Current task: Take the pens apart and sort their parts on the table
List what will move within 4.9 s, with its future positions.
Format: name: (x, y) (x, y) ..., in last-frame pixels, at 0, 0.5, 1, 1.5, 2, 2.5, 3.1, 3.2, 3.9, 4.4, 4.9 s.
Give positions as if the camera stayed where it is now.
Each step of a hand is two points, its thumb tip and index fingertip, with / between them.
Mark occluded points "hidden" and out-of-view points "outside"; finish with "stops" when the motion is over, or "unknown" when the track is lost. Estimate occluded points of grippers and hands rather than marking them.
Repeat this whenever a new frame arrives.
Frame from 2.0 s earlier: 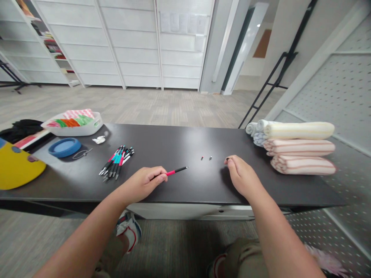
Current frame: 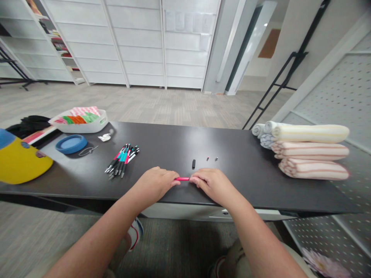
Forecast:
pink pen barrel: (182, 179) (184, 180) (183, 177) (182, 175) (183, 176) (182, 176) (182, 176) (183, 176) (170, 164) (172, 175) (162, 166)
thin black pen tube: hidden hidden hidden hidden hidden hidden hidden hidden (201, 165) (195, 172) (201, 166)
white ink refill: hidden hidden hidden hidden hidden hidden hidden hidden (185, 164) (180, 173) (176, 164)
left hand: (179, 183)/(177, 180) (176, 185)/(179, 181) (179, 181)/(175, 181) (178, 178)/(174, 178) (179, 178)/(175, 179) (178, 177)/(175, 178) (178, 177)/(175, 179) (178, 178)/(175, 179) (167, 167)/(171, 167) (171, 177)/(174, 172) (163, 168)/(164, 169)
right hand: (191, 178)/(189, 184) (191, 178)/(189, 182) (191, 179)/(191, 180) (190, 179)/(189, 176) (191, 177)/(188, 178) (192, 176)/(189, 178) (191, 177)/(188, 178) (192, 177)/(190, 180) (199, 169)/(198, 169) (193, 175)/(192, 174) (198, 169)/(197, 169)

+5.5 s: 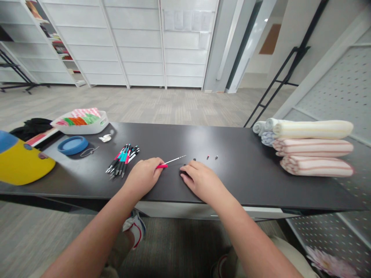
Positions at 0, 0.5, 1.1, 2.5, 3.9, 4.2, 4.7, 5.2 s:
white ink refill: (175, 160) (173, 160) (174, 159) (176, 166) (165, 154) (172, 161) (161, 175) (163, 179)
left hand: (162, 167)/(164, 168) (162, 167)/(163, 168) (162, 167)/(164, 168) (164, 169)/(166, 168) (158, 164)/(159, 165) (163, 172)/(167, 171) (156, 164)/(158, 162) (162, 165)/(165, 165)
right hand: (183, 175)/(180, 173) (195, 168)/(192, 162) (190, 172)/(188, 164) (191, 166)/(189, 160) (172, 167)/(176, 169) (173, 164)/(171, 167) (167, 176)/(164, 176) (181, 165)/(176, 161)

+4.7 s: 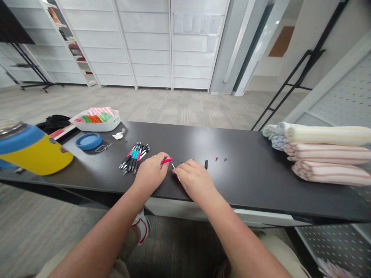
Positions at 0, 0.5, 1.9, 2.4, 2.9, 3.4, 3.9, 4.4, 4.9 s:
pink pen barrel: (167, 161) (172, 162) (189, 178) (191, 162) (192, 161) (192, 165) (191, 167) (187, 163) (179, 150)
left hand: (167, 162)/(168, 161) (172, 164)/(175, 164) (187, 180)/(191, 169) (184, 164)/(184, 159) (181, 161)/(181, 159) (184, 165)/(185, 159) (183, 165)/(185, 159) (178, 159)/(178, 153) (172, 152)/(168, 151)
right hand: (177, 174)/(174, 174) (191, 164)/(186, 160) (191, 184)/(190, 178) (200, 168)/(196, 168) (201, 167)/(197, 167) (196, 172)/(194, 171) (195, 174)/(194, 174) stops

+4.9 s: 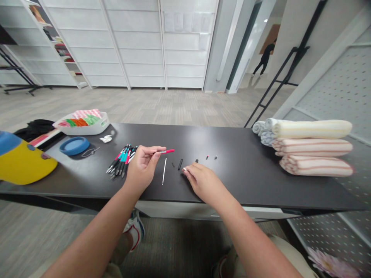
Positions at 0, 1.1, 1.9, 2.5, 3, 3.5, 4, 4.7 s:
pink pen barrel: (167, 151) (177, 172) (150, 162) (151, 164) (156, 163) (161, 162) (160, 164) (158, 167)
small white clicker piece: hidden (181, 172) (206, 164) stops
small silver pen button: hidden hidden (166, 154) (169, 155) (176, 166) (199, 160) (212, 163) (215, 162)
left hand: (159, 154)/(156, 153) (174, 174)/(179, 173) (163, 157)/(163, 157) (165, 158)/(165, 158) (172, 170)/(175, 167) (162, 165)/(171, 160) (159, 160)/(167, 159) (159, 156)/(161, 150)
right hand: (185, 172)/(184, 176) (184, 175)/(181, 175) (208, 164)/(208, 166) (206, 162)/(209, 162) (182, 173)/(177, 166) (200, 163)/(200, 164) (215, 163)/(214, 164) (217, 165)/(216, 166)

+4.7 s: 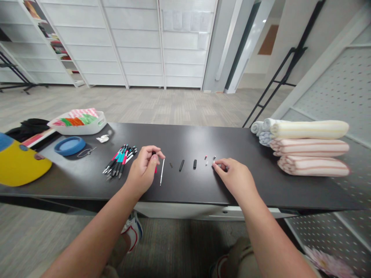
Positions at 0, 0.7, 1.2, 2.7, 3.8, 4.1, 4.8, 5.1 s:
pink pen barrel: (156, 168) (156, 164) (154, 165) (154, 166) (157, 163) (188, 176) (254, 161) (252, 159)
left hand: (156, 156)/(159, 151) (157, 150)/(153, 149) (157, 150)/(153, 150) (156, 150)/(153, 150) (155, 149)/(151, 148) (179, 173)/(177, 171) (158, 170)/(160, 168) (163, 173)/(165, 169)
right hand: (216, 165)/(215, 166) (215, 164)/(214, 162) (211, 161)/(210, 158) (218, 164)/(216, 164) (215, 164)/(218, 164) (183, 183)/(178, 179) (248, 160)/(247, 158) (249, 162)/(249, 160)

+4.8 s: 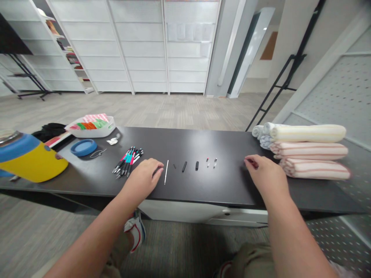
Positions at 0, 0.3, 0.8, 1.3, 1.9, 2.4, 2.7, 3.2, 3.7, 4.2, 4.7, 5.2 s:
pink and black pen: hidden hidden hidden hidden hidden hidden (134, 159) (134, 159) (137, 159) (144, 160) (189, 183) (189, 182)
left hand: (162, 170)/(164, 168) (167, 172)/(169, 169) (177, 175)/(181, 169) (178, 176)/(181, 172) (136, 161)/(136, 160) (132, 165)/(126, 168) (135, 166)/(127, 167) (134, 164)/(130, 164) (136, 164)/(131, 165) (142, 162)/(137, 164) (178, 186)/(180, 183) (180, 187)/(178, 181)
right hand: (248, 162)/(247, 161) (249, 165)/(249, 162) (246, 166)/(249, 164) (250, 165)/(251, 163) (251, 166)/(253, 167) (251, 164)/(255, 163) (250, 164)/(255, 162) (251, 163)/(254, 164) (251, 164)/(254, 164) (253, 163)/(255, 163) (196, 187)/(196, 190) (200, 182)/(200, 191)

